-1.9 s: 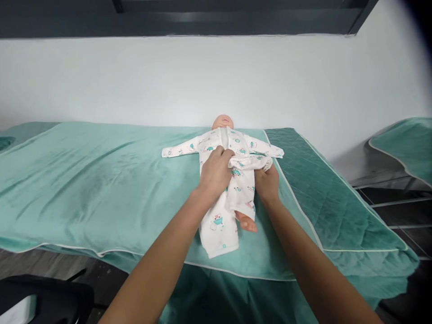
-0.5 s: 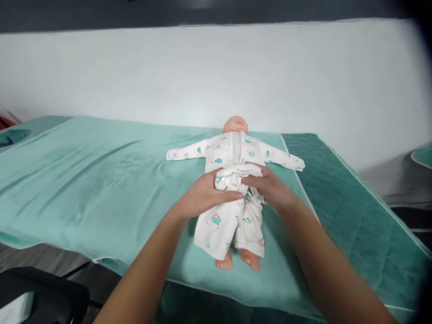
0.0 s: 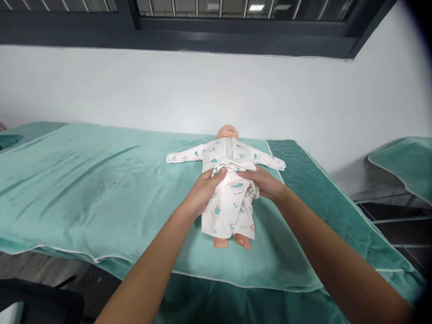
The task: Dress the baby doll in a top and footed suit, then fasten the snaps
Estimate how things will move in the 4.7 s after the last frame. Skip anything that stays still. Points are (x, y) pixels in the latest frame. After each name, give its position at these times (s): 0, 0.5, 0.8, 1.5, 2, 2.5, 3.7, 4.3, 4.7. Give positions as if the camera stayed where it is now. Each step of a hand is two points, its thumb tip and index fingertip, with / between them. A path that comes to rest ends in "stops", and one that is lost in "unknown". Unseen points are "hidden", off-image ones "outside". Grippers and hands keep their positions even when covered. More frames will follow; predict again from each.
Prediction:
white printed baby pants: (229, 200) (231, 203) (231, 210) (231, 235) (227, 232) (227, 227) (226, 204) stops
left hand: (229, 170)/(234, 171) (229, 176)/(232, 173) (232, 192)/(233, 188) (221, 256)/(216, 240) (212, 239)/(212, 231) (213, 239)/(211, 224) (197, 182)/(200, 180) (200, 193)/(201, 191) (208, 170)/(205, 165)
right hand: (238, 174)/(229, 168) (230, 185)/(218, 175) (227, 191)/(221, 183) (230, 214)/(225, 209) (226, 211)/(226, 208) (226, 202)/(224, 203) (223, 196)/(222, 195) (223, 200)/(222, 194) (241, 174)/(243, 171)

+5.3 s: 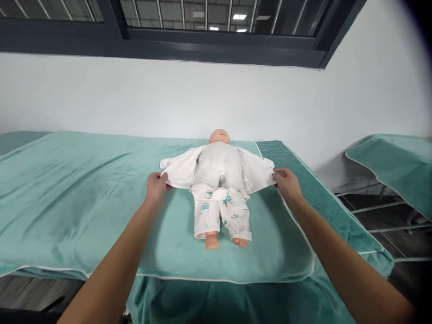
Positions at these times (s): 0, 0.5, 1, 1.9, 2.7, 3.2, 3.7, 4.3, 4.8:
white printed baby pants: (221, 207) (221, 207) (222, 206) (223, 207) (221, 195) stops
left hand: (168, 171)/(166, 173) (183, 185)/(185, 181) (192, 185)/(190, 189) (204, 191)/(202, 191) (201, 170)/(198, 169) (202, 165)/(199, 167) (201, 157)/(198, 158) (203, 175)/(204, 167) (203, 169)/(201, 167)
right hand: (272, 173)/(271, 171) (260, 182)/(257, 180) (247, 186)/(249, 190) (245, 191)/(249, 192) (246, 166)/(248, 169) (241, 164)/(242, 167) (242, 167)/(244, 169) (239, 173)/(239, 171) (241, 172)/(240, 170)

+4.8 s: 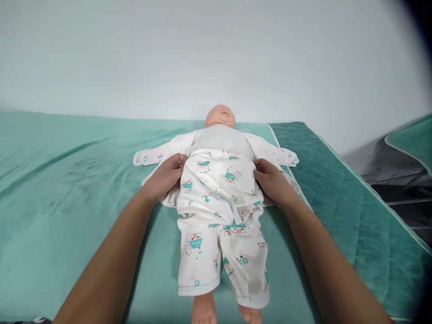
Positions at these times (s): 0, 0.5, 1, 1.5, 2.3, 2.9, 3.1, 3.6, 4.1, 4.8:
left hand: (192, 172)/(189, 167) (202, 174)/(205, 163) (200, 170)/(204, 155) (200, 167)/(203, 155) (197, 168)/(200, 160) (192, 168)/(194, 161) (191, 165)/(193, 160) (187, 155)/(188, 151) (211, 147)/(207, 149) (207, 132)/(201, 136)
right hand: (251, 174)/(250, 170) (248, 175)/(247, 170) (250, 171)/(248, 165) (251, 171)/(251, 166) (248, 166)/(248, 165) (250, 168)/(247, 164) (249, 167)/(250, 163) (250, 165)/(249, 160) (229, 144)/(234, 150) (227, 134)/(234, 141)

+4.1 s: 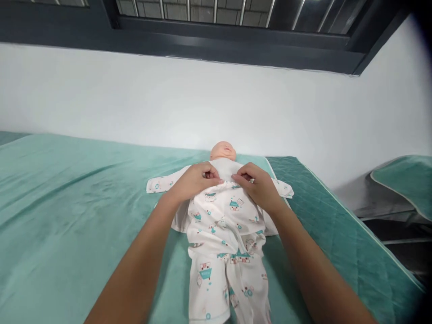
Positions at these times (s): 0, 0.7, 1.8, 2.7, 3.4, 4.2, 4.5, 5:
white printed baby pants: (226, 247) (227, 240) (227, 235) stops
left hand: (222, 180)/(218, 181) (218, 166)/(212, 169) (207, 165)/(204, 167) (209, 171)/(217, 168) (199, 193)/(201, 189) (199, 196)/(203, 188) (198, 197)/(204, 188) (197, 196)/(200, 189)
right hand: (236, 178)/(240, 183) (234, 169)/(239, 175) (241, 174)/(243, 179) (240, 169)/(233, 167) (251, 184)/(253, 190) (249, 192)/(249, 195) stops

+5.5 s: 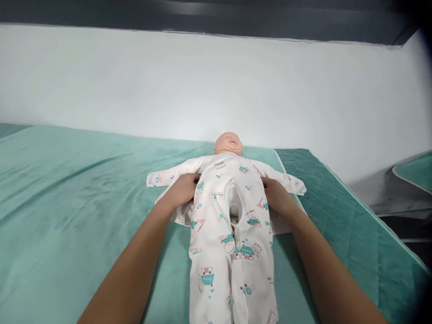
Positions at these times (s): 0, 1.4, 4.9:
left hand: (202, 187)/(204, 188) (214, 187)/(217, 180) unknown
right hand: (256, 189)/(249, 187) (250, 185)/(244, 176) (246, 186)/(241, 178)

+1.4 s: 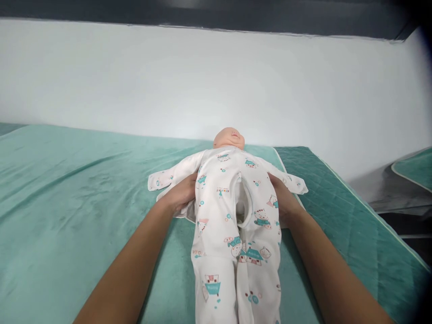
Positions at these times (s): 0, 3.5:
white printed baby pants: (238, 234) (227, 238)

